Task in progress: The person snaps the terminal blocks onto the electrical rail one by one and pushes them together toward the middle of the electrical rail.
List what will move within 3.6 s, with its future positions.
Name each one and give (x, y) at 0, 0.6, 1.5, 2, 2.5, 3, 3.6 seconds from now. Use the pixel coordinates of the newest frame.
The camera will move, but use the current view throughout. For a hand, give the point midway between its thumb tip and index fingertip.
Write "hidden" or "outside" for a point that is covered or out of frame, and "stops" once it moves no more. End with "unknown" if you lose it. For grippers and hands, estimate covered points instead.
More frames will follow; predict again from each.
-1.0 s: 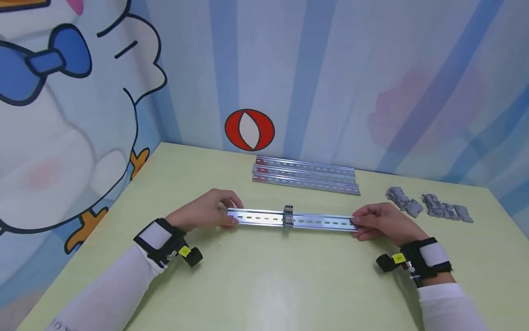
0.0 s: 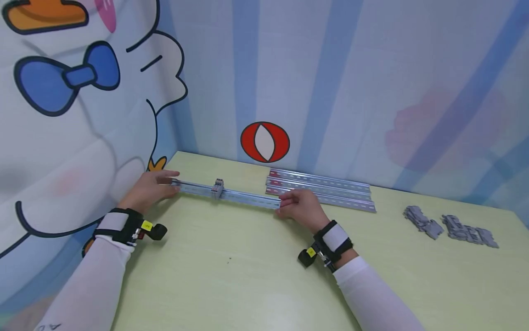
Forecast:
left hand: (186, 180) (184, 178) (219, 169) (267, 179) (270, 188) stops
right hand: (276, 204) (271, 205) (299, 195) (353, 196) (363, 204) (363, 207) (366, 207)

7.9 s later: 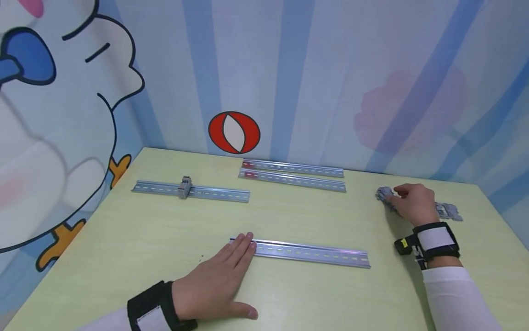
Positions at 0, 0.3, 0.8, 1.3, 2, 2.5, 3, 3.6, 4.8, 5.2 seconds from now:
gray terminal block: (385, 194) (386, 193) (385, 195) (368, 215) (363, 247) (362, 246) (361, 244) (359, 242) (328, 238) (320, 238)
right hand: (379, 191) (379, 193) (376, 191) (356, 210) (351, 238) unknown

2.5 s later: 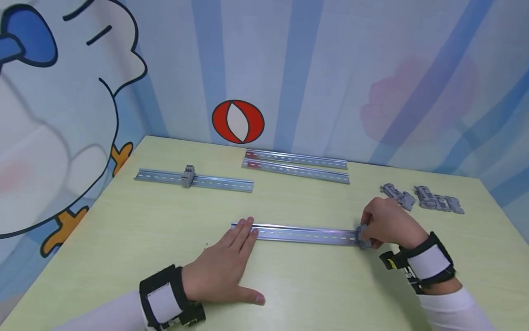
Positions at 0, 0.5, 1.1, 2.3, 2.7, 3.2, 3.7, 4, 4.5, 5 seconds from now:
gray terminal block: (364, 237) (363, 236) (361, 234) (330, 231) (322, 230) (304, 228) (298, 228) stops

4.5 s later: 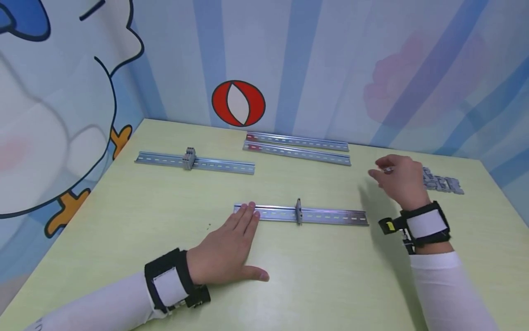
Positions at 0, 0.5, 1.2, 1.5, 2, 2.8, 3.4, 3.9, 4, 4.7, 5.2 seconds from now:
gray terminal block: (409, 182) (409, 182) (408, 192) (408, 191) (405, 193) (384, 209) (369, 218) stops
right hand: (363, 168) (395, 192) (399, 196) (400, 192) (397, 195) (371, 202) (359, 210) (359, 209) (359, 209) (356, 208) (355, 205)

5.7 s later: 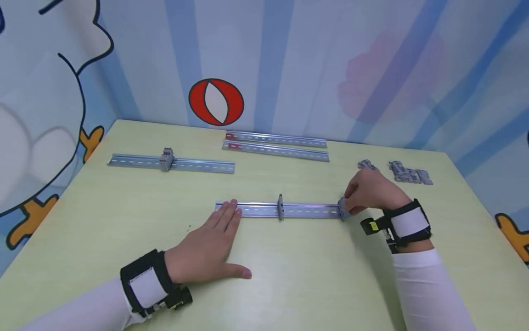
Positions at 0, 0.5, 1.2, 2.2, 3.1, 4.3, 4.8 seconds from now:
gray terminal block: (342, 209) (333, 208) (313, 207) (294, 207) (284, 206) stops
right hand: (337, 201) (329, 201) (309, 200) (292, 204) (282, 203) (334, 165) (356, 165)

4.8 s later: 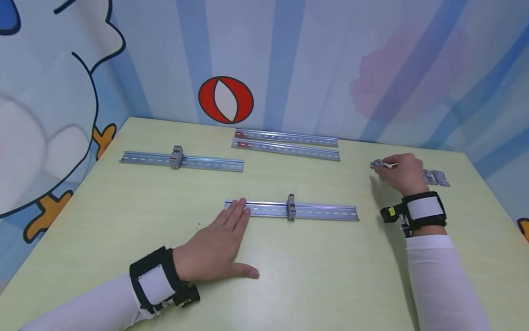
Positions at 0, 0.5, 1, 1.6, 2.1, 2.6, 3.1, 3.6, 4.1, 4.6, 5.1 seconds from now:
gray terminal block: (380, 166) (381, 171) (384, 172) (385, 177) (377, 180) (362, 207) (358, 213) (355, 212) stops
right hand: (369, 165) (371, 171) (376, 171) (371, 170) (364, 174) (353, 201) (351, 207) (349, 206) unknown

